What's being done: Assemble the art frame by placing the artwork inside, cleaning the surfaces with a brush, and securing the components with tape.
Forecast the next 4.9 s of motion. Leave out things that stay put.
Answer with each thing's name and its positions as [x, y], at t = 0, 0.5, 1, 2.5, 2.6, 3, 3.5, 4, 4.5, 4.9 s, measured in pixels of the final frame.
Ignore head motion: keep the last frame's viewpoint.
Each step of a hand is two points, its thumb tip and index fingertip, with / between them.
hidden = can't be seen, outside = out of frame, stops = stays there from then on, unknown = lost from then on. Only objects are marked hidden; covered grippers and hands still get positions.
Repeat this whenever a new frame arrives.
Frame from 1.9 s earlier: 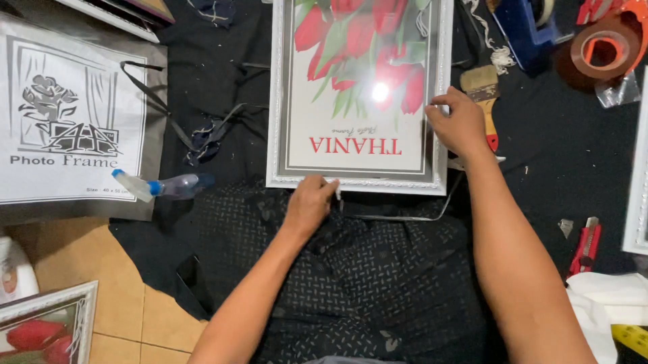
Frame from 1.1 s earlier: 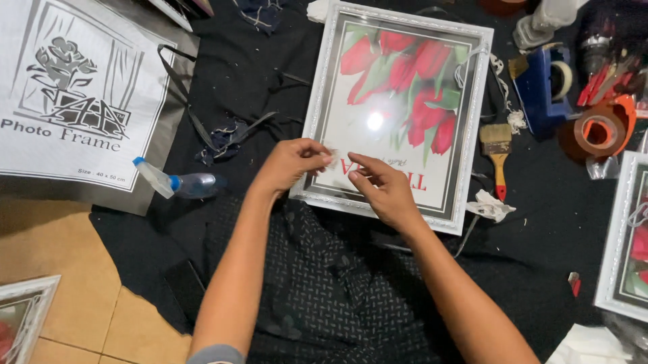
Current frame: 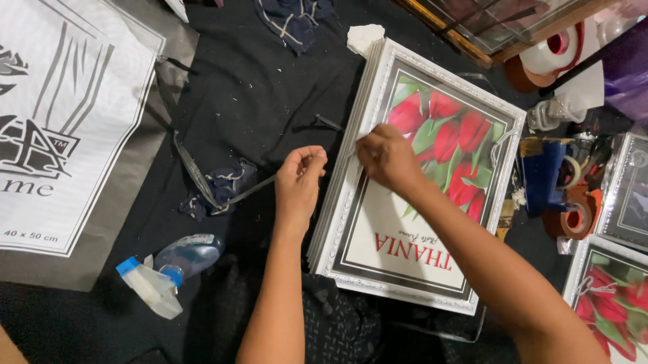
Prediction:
small white tissue wad: [352, 152] [405, 26] [522, 117] [373, 12] [435, 38] [509, 112] [431, 69] [468, 68] [496, 106] hidden
left hand: [322, 155]/[323, 153] [327, 153]/[328, 152] [336, 156]/[333, 158] stops
right hand: [360, 150]/[360, 150] [420, 23]/[413, 23] [529, 119]/[530, 119] [383, 11]/[380, 1] [451, 37]/[442, 32] [516, 119]/[520, 113] [437, 77]/[434, 74] [481, 64]/[480, 58] [506, 108]/[505, 111] [402, 56]/[400, 57]

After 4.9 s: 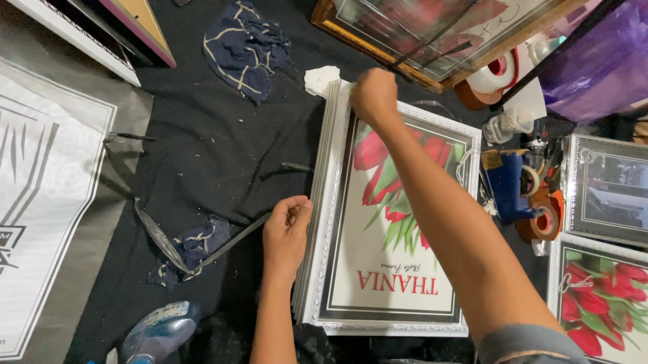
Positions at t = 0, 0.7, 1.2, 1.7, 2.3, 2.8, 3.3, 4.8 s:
small white tissue wad: hidden hidden hidden [473, 109] [475, 136] [469, 262] [444, 325] [338, 106]
left hand: [307, 202]/[307, 204] [307, 206]/[309, 205] [306, 203]/[304, 205] [324, 209]/[315, 206] [335, 217]/[313, 207] [328, 216]/[311, 210] [306, 236]/[288, 229] [319, 217]/[307, 202]
right hand: [362, 91]/[361, 92] [354, 92]/[347, 97] [346, 87]/[344, 90] [476, 107]/[477, 102] [479, 141]/[474, 134] [470, 269]/[465, 261] [450, 327]/[448, 322] [343, 107]/[344, 105]

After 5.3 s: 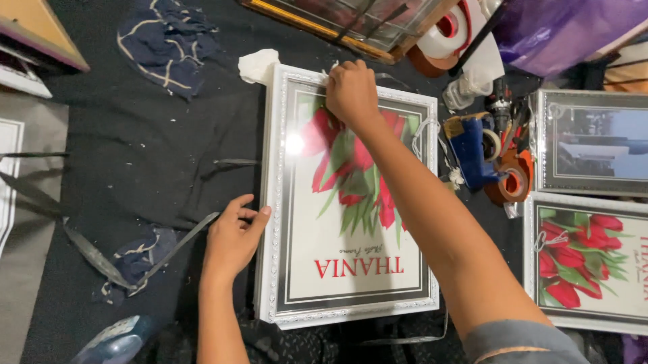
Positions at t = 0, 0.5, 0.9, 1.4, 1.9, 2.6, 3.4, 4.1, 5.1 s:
small white tissue wad: [331, 69] [433, 93] [433, 163] [437, 276] [438, 297] [439, 302] [263, 303] [428, 288] hidden
left hand: [266, 209]/[252, 198] [270, 205]/[255, 197] [273, 206]/[252, 202] [276, 238]/[257, 227] [399, 325]/[388, 295] [437, 310]/[436, 311] [258, 310]/[253, 312] [429, 300]/[426, 294] [339, 289]/[329, 282]
right hand: [336, 79]/[335, 84] [444, 96]/[442, 100] [436, 166]/[435, 162] [435, 288]/[432, 285] [443, 299]/[438, 286] [438, 274]/[434, 274] [434, 278]/[433, 274] [433, 262]/[429, 257] [443, 265]/[440, 235]

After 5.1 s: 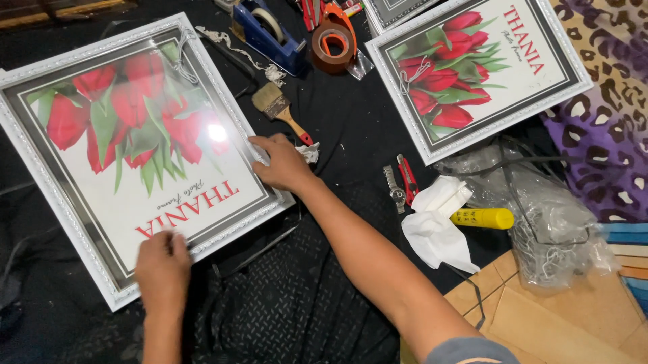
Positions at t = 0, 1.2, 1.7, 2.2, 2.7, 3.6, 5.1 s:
small white tissue wad: hidden [230, 191] [252, 172] [247, 158] [242, 144] [217, 123] [176, 87]
left hand: [178, 238]/[173, 237] [230, 195]/[230, 193] [251, 179]/[250, 179] [95, 220]/[90, 218] [245, 150]/[244, 149] [214, 123]/[212, 122] [174, 83]/[175, 86]
right hand: [253, 163]/[249, 138] [252, 146]/[262, 139] [250, 128]/[256, 141] [247, 130]/[252, 132] [230, 73]/[229, 94] [225, 77]/[231, 105] [215, 86]/[227, 100]

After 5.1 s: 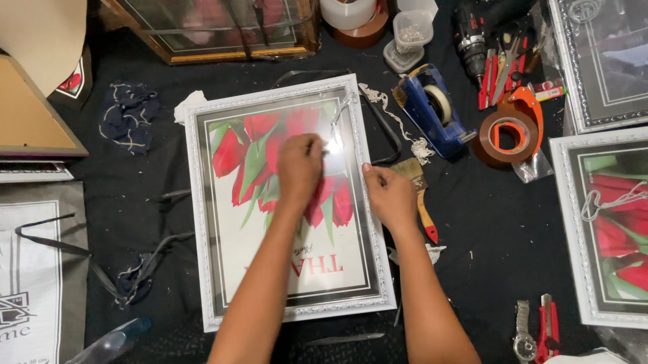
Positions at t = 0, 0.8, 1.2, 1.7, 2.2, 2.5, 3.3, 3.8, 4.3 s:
small white tissue wad: [325, 148] [299, 140] [286, 137] [312, 114] [241, 109] [200, 107] [299, 71] [347, 74] [228, 96]
left hand: [325, 145]/[324, 145] [305, 127]/[302, 126] [282, 137]/[279, 139] [309, 110]/[308, 109] [259, 118]/[256, 119] [198, 111]/[197, 112] [299, 76]/[297, 75] [345, 82]/[344, 84] [227, 109]/[226, 105]
right hand: [363, 165]/[367, 173] [371, 178]/[371, 172] stops

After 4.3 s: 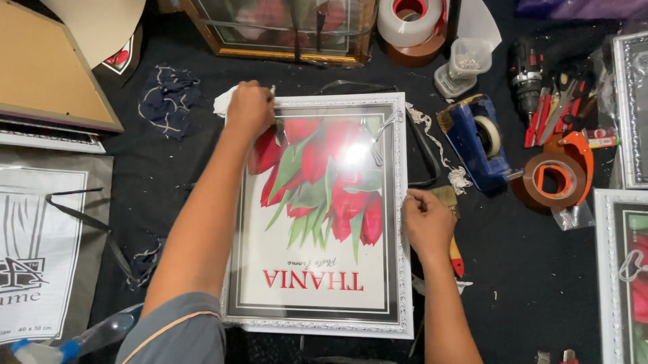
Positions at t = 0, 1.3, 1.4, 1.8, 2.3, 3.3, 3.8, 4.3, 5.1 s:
small white tissue wad: [271, 92] [406, 176] [407, 199] [405, 256] [399, 259] [411, 332] [310, 334] [223, 312] [227, 166]
left hand: [268, 104]/[268, 101] [403, 193]/[400, 192] [405, 219]/[401, 216] [416, 285]/[412, 280] [414, 283]/[413, 271] [410, 342]/[406, 343] [309, 339]/[306, 338] [225, 325]/[227, 324] [225, 168]/[223, 167]
right hand: [409, 200]/[408, 193] [504, 200]/[498, 186] [497, 200]/[488, 188] [417, 216]/[411, 206] [410, 208]/[406, 207] [406, 207]/[408, 201] [413, 208]/[406, 210] [407, 209]/[409, 202] [405, 204]/[409, 203]

